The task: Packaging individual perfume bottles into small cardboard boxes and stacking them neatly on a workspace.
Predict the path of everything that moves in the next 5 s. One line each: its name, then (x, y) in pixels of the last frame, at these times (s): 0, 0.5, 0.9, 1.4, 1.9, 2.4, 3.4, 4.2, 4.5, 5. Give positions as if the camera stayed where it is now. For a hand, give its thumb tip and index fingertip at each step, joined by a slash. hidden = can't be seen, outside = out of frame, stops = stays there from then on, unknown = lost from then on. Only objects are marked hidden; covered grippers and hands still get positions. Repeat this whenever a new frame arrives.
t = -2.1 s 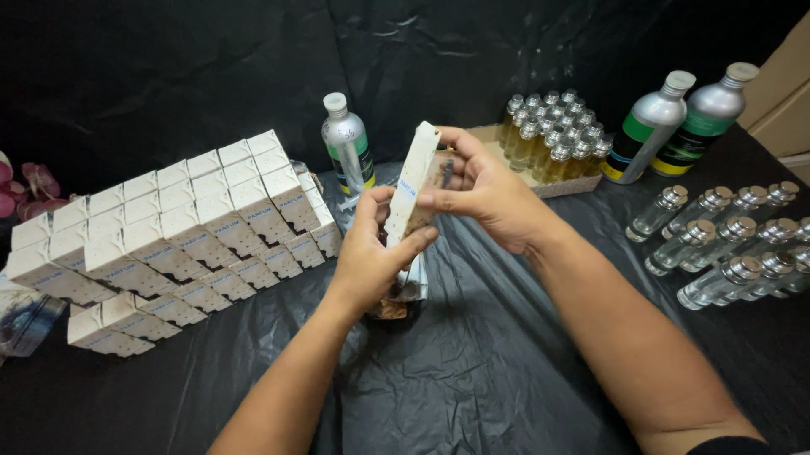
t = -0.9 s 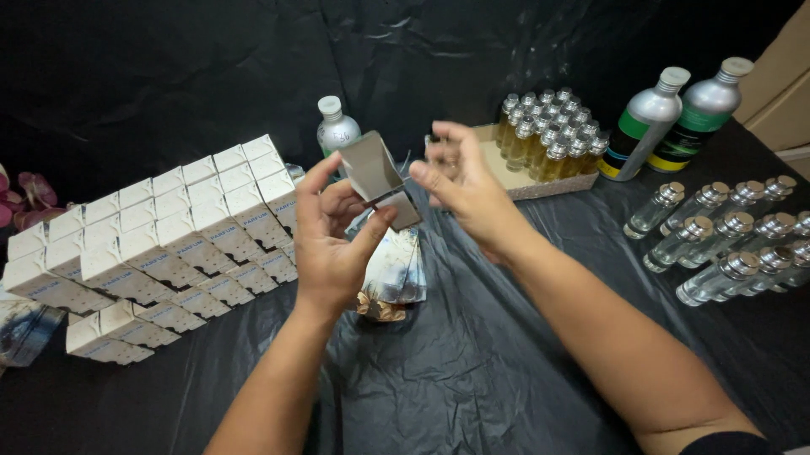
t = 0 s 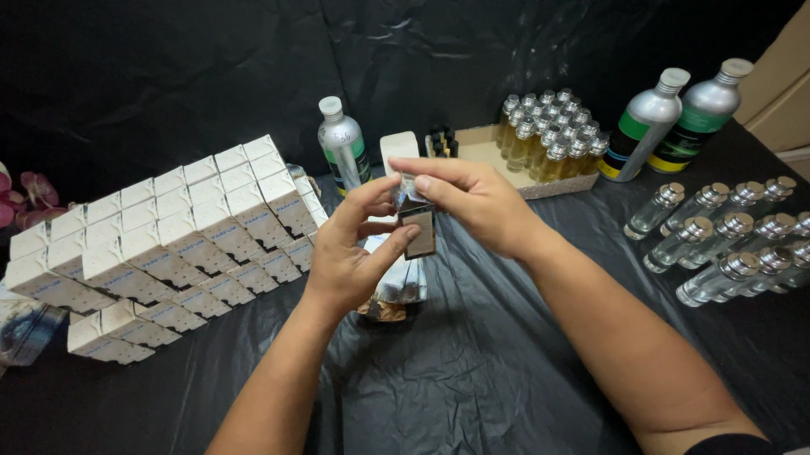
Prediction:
small printed cardboard perfume box: (415, 221) (419, 227) (423, 232) (429, 236) (432, 238) (425, 234) (419, 232) (435, 212) (405, 207) (405, 214)
left hand: (413, 232)/(391, 175) (413, 228)/(411, 188) (415, 227)/(422, 192) (420, 230)/(425, 201) (423, 232)/(428, 201) (411, 227)/(400, 197) (404, 218)/(389, 181) (424, 262)/(426, 218) (412, 247)/(398, 216) (417, 242)/(399, 204)
right hand: (419, 180)/(394, 162) (428, 176)/(419, 119) (425, 189)/(405, 146) (411, 178)/(410, 157) (424, 165)/(412, 150) (433, 175)/(411, 168) (424, 217)/(404, 192) (449, 172)/(448, 121) (485, 143)/(481, 120) (457, 151)/(456, 134)

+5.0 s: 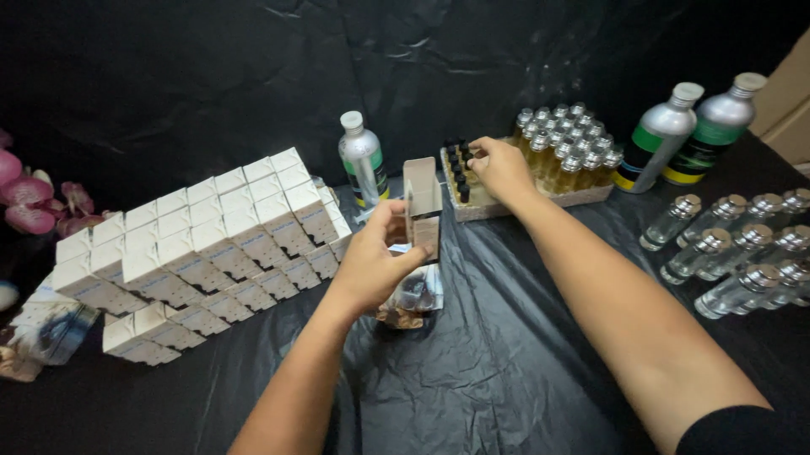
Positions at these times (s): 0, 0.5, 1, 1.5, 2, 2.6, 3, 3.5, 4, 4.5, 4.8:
small printed cardboard perfume box: (423, 222) (424, 223) (426, 231) (438, 238) (425, 230) (423, 237) (440, 244) (445, 250) (439, 246) (433, 238) (428, 229)
black-capped glass perfume bottle: (470, 167) (479, 148) (450, 186) (443, 204) hidden hidden hidden hidden hidden hidden hidden
left hand: (435, 249)/(417, 213) (431, 242)/(418, 215) (433, 248)/(423, 219) (442, 253)/(435, 222) (439, 249)/(426, 211) (428, 238)/(417, 188) (442, 251)/(439, 209) (446, 255)/(446, 214) (439, 251)/(435, 208) (434, 244)/(412, 204) (431, 236)/(400, 184)
right hand: (471, 163)/(470, 147) (481, 139)/(484, 124) (460, 175)/(461, 146) (449, 190)/(446, 167) (423, 208)/(412, 185) (414, 218)/(434, 150) (461, 157)/(441, 165) (438, 186)/(439, 173) (452, 184)/(438, 173) (443, 194)/(422, 183) (433, 210)/(419, 193)

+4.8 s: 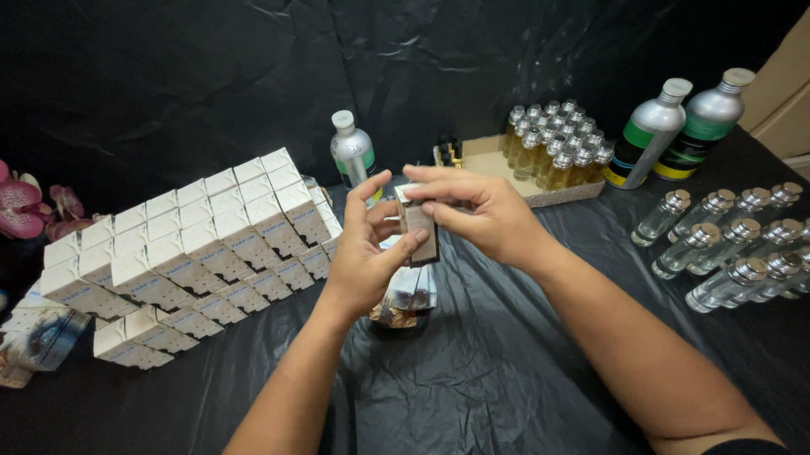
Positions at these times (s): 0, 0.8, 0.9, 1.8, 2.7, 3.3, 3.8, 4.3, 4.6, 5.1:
small printed cardboard perfume box: (419, 226) (410, 201) (415, 202) (186, 241) (104, 311) (98, 306) (109, 300) stops
left hand: (423, 233)/(390, 182) (426, 222)/(379, 176) (437, 229)/(390, 173) (202, 272)/(131, 225) (114, 326)/(59, 296) (111, 323)/(52, 302) (131, 325)/(80, 311) (132, 323)/(84, 309) (133, 323)/(83, 308) (116, 319)/(61, 319)
right hand: (423, 208)/(409, 191) (408, 217)/(412, 159) (412, 215)/(413, 163) (432, 232)/(438, 245) (445, 244)/(450, 256) stops

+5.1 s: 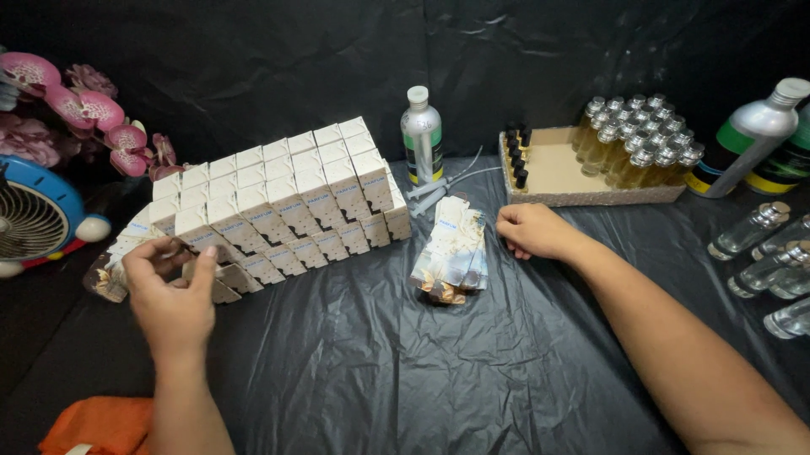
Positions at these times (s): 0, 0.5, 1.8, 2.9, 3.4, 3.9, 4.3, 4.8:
small printed cardboard perfume box: (445, 249) (445, 249) (445, 249) (445, 249) (445, 249) (455, 244) (460, 238) (474, 204)
left hand: (208, 251)/(166, 244) (261, 237)/(221, 195) (168, 180)/(178, 169) (87, 206)/(139, 183) (371, 238)/(371, 230) (474, 271)/(440, 242) (471, 262)/(443, 241) (481, 236)/(452, 196)
right hand: (503, 227)/(509, 240) (504, 227)/(510, 241) (504, 228)/(510, 240) (503, 227)/(509, 239) (494, 227)/(500, 240) (495, 225)/(500, 239) (495, 226)/(500, 239) (518, 181)/(497, 171)

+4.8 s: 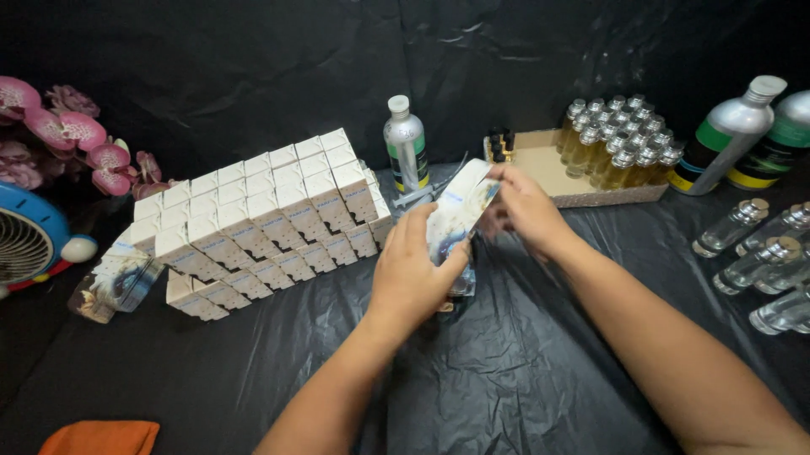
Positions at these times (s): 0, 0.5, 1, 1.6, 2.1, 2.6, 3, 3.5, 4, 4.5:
small printed cardboard perfume box: (458, 212) (450, 224) (444, 225) (442, 252) (444, 256) (445, 239) (456, 203) (446, 210) (477, 189) (471, 206)
left hand: (463, 247)/(433, 207) (443, 257)/(441, 210) (448, 264)/(439, 212) (437, 280)/(454, 229) (441, 281)/(460, 241) (451, 252)/(445, 228) (438, 240)/(429, 234) (455, 225)/(438, 196) (475, 203)/(452, 155) (471, 211)/(454, 151)
right hand: (500, 188)/(480, 178) (459, 205)/(469, 154) (438, 233)/(451, 181) (442, 238)/(452, 194) (453, 232)/(459, 230) (443, 237)/(452, 166) (468, 192)/(490, 136) (476, 244)/(446, 179) (447, 221)/(473, 160) (474, 194)/(462, 157)

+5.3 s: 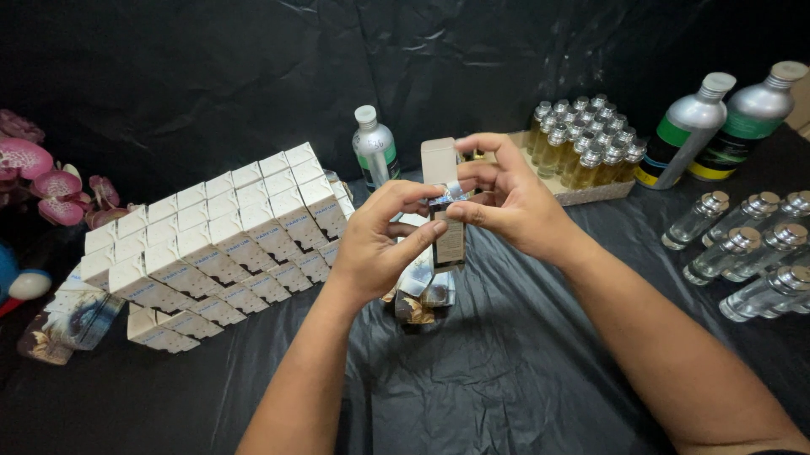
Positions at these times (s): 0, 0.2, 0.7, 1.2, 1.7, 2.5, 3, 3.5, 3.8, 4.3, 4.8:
small printed cardboard perfume box: (448, 227) (450, 233) (463, 245) (458, 245) (451, 238) (422, 202) (454, 230) (430, 216) (427, 217) (429, 211) (446, 229)
black-capped glass perfume bottle: (477, 151) (477, 151) (477, 151) (477, 151) (477, 151) (477, 151) (477, 151) (477, 151) (475, 154) (495, 137) (467, 179)
left hand: (442, 224)/(438, 189) (446, 230)/(442, 194) (460, 245)/(461, 208) (455, 240)/(456, 203) (445, 233)/(428, 202) (407, 201)/(381, 156) (443, 269)/(444, 238) (435, 259)/(427, 223) (441, 255)/(429, 218) (441, 245)/(419, 196) (458, 258)/(440, 201)
right hand: (449, 214)/(460, 145) (468, 185)/(470, 126) (457, 184)/(457, 166) (468, 178)/(452, 166) (467, 190)/(441, 178) (456, 237)/(436, 158) (459, 205)/(441, 154) (502, 149)/(495, 134) (485, 154)/(479, 136) (502, 132)/(502, 117) (469, 164)/(463, 141)

